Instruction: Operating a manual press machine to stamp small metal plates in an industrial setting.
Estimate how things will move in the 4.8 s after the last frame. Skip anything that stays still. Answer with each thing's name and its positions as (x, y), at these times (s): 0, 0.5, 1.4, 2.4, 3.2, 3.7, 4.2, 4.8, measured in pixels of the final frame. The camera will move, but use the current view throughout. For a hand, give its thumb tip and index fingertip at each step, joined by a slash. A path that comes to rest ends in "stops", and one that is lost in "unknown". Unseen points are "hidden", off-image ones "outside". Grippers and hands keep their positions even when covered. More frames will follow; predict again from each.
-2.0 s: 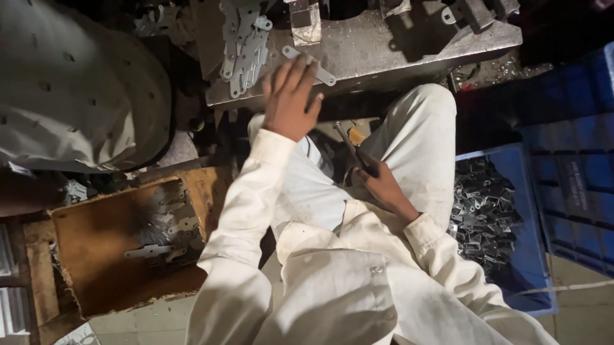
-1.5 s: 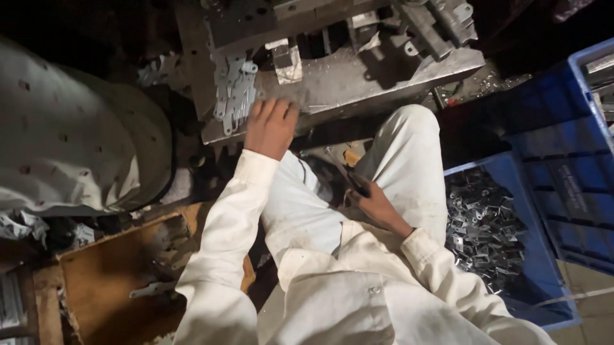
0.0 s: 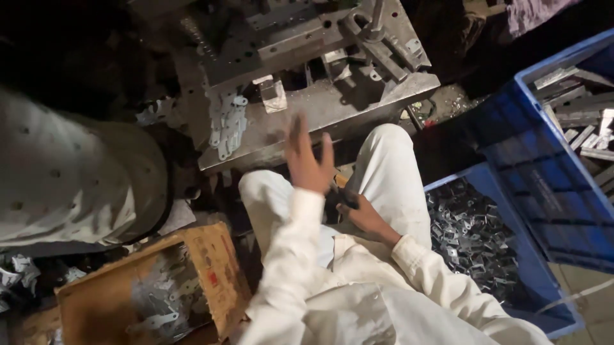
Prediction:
metal rod tool with dark handle: (341, 193) (335, 189) (347, 160) (334, 26) (323, 30) (346, 152) (340, 192) (339, 182)
small metal plate: hidden hidden (265, 3) (265, 3) (265, 3) (273, 66) (506, 150) hidden
left hand: (328, 137)/(303, 111) (334, 186)/(318, 169) (319, 174)/(303, 160) (254, 56)/(296, 41) (250, 64)/(281, 54) (259, 65)/(281, 64) (486, 161)/(482, 126) (261, 147)/(255, 142)
right hand: (339, 207)/(339, 192) (341, 207)/(337, 199) (355, 189)/(354, 173) (361, 61)/(349, 32) (350, 56)/(336, 29) (359, 178)/(355, 158) (359, 208)/(353, 194) (343, 199)/(342, 184)

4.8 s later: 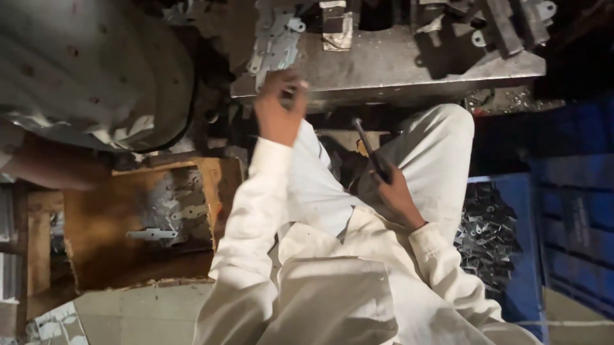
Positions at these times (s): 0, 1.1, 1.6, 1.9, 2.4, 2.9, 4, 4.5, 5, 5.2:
metal rod tool with dark handle: (371, 151) (372, 152) (373, 149) (373, 151) (375, 150) (379, 153) (377, 134) (365, 138) (367, 148) (380, 142)
small metal plate: hidden (305, 19) (408, 57) (407, 67) outside hidden hidden hidden outside outside
left hand: (303, 85)/(298, 76) (292, 26)/(283, 13) (387, 70)/(382, 52) (376, 90)/(382, 75) outside outside (375, 147)/(364, 126) (365, 148)/(352, 131) (364, 154)/(353, 133) (357, 152)/(347, 130)

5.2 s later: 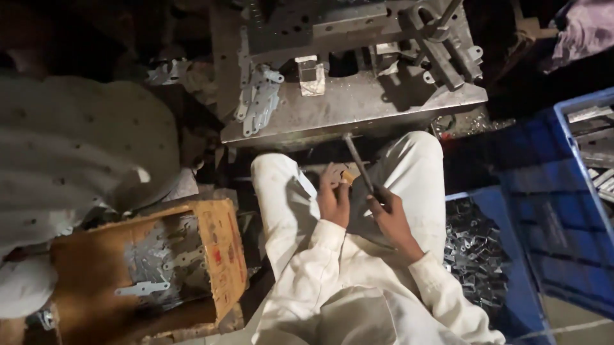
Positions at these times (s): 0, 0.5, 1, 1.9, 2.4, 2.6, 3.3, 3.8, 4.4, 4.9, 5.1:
metal rod tool with dark handle: (364, 171) (404, 47) (393, 25) (411, 33) (394, 41) (401, 37) (354, 190) (344, 207) (351, 175) (337, 183) (342, 182)
small metal plate: (338, 8) (338, 8) (338, 8) (338, 8) (338, 8) (338, 8) (347, 77) (568, 237) hidden hidden hidden
left hand: (345, 182)/(333, 164) (306, 76)/(337, 61) (300, 45)/(337, 36) (293, 47)/(321, 44) (294, 46)/(317, 44) (297, 43)/(316, 45) (318, 68)/(331, 66) (576, 279)/(598, 250) (316, 142)/(311, 135) (261, 121)/(244, 103) (274, 135)/(260, 116)
right hand: (370, 197)/(369, 187) (414, 77)/(407, 69) (402, 46)/(391, 18) (424, 54)/(411, 39) (418, 65)/(401, 43) (412, 56)/(401, 28) (367, 217)/(360, 195) (384, 227)/(381, 208) (356, 198)/(354, 180) (343, 201)/(344, 194) (346, 200)/(345, 188)

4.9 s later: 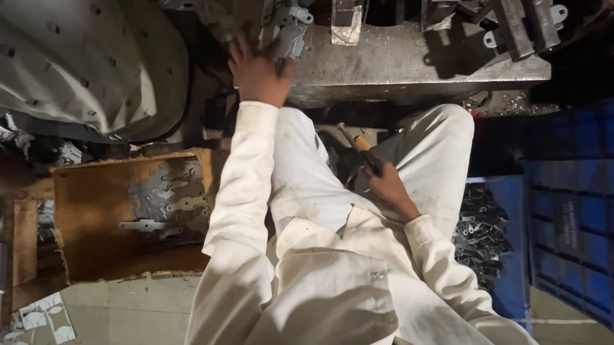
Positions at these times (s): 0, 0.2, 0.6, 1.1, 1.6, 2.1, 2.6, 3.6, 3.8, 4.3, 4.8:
metal rod tool with dark handle: (360, 149) (365, 148) (363, 150) (363, 150) (364, 149) (365, 149) (366, 149) (367, 148) (365, 149) (371, 156) (371, 152)
small metal plate: (286, 42) (293, 55) (293, 64) (294, 55) (355, 75) (359, 69) hidden hidden hidden outside outside
left hand: (290, 63)/(274, 38) (302, 82)/(289, 57) (292, 88)/(294, 62) (292, 72)/(290, 49) (352, 72)/(347, 69) (354, 103)/(346, 76) (358, 52)/(368, 40) outside outside (400, 87)/(394, 47) (361, 170)/(356, 151)
right hand: (362, 169)/(364, 161) (365, 168)/(367, 155) (363, 169)/(367, 153) (362, 169)/(368, 154) (362, 168)/(370, 152) (363, 169)/(371, 152) (365, 169)/(370, 152) (366, 168)/(374, 150) (365, 169)/(372, 152) (364, 170)/(370, 153) (368, 169)/(376, 154)

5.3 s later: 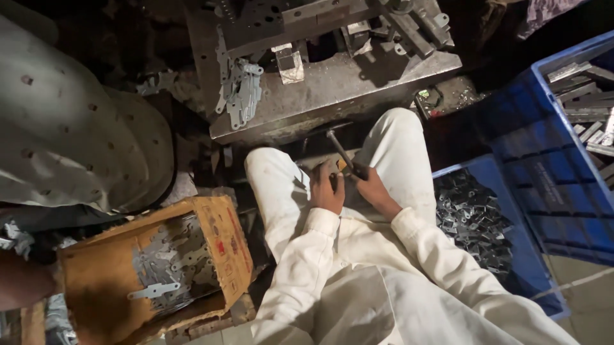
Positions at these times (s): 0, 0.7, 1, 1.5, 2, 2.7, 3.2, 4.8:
metal rod tool with dark handle: (346, 156) (369, 95) (376, 11) (362, 15) (341, 12) (355, 130) (362, 186) (350, 159)
small metal plate: outside outside outside outside (298, 0) (474, 102) hidden hidden
left hand: (340, 175)/(330, 159) (304, 119)/(305, 104) (277, 35)/(319, 20) (273, 30)/(311, 21) (263, 26)/(284, 21) (478, 118)/(482, 97) (358, 127)/(350, 109) (252, 56)/(253, 47)
right hand: (350, 175)/(349, 167) (385, 129)/(380, 116) (391, 47)/(389, 6) (394, 52)/(380, 22) (374, 49)/(360, 18) (361, 212)/(356, 192) (359, 193)/(356, 175) (354, 176)/(356, 159)

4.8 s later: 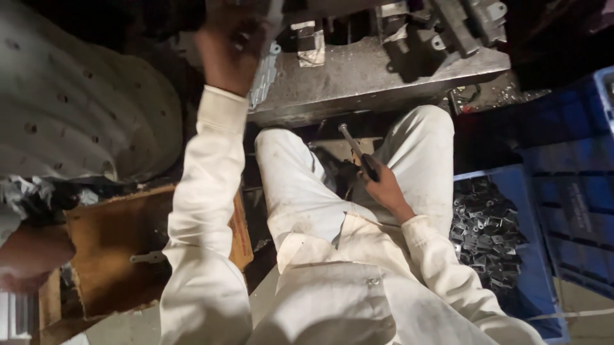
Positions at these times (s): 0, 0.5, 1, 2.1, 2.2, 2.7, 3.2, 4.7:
metal rod tool with dark handle: (360, 153) (360, 152) (357, 153) (358, 152) (356, 152) (356, 154) (390, 122) (372, 172)
small metal plate: (273, 19) hidden hidden hidden hidden hidden hidden (364, 62)
left hand: (256, 30)/(257, 19) outside outside (351, 160)/(342, 144) (350, 158)/(340, 142) (347, 158)/(337, 142) (292, 108)/(304, 88) (337, 67)/(352, 55)
right hand: (361, 173)/(366, 154) (360, 172)/(367, 154) (359, 174)/(366, 155) (359, 175)/(361, 165) (359, 177)/(361, 163) (361, 176)/(364, 161) (396, 149)/(395, 131) (377, 191)/(377, 173)

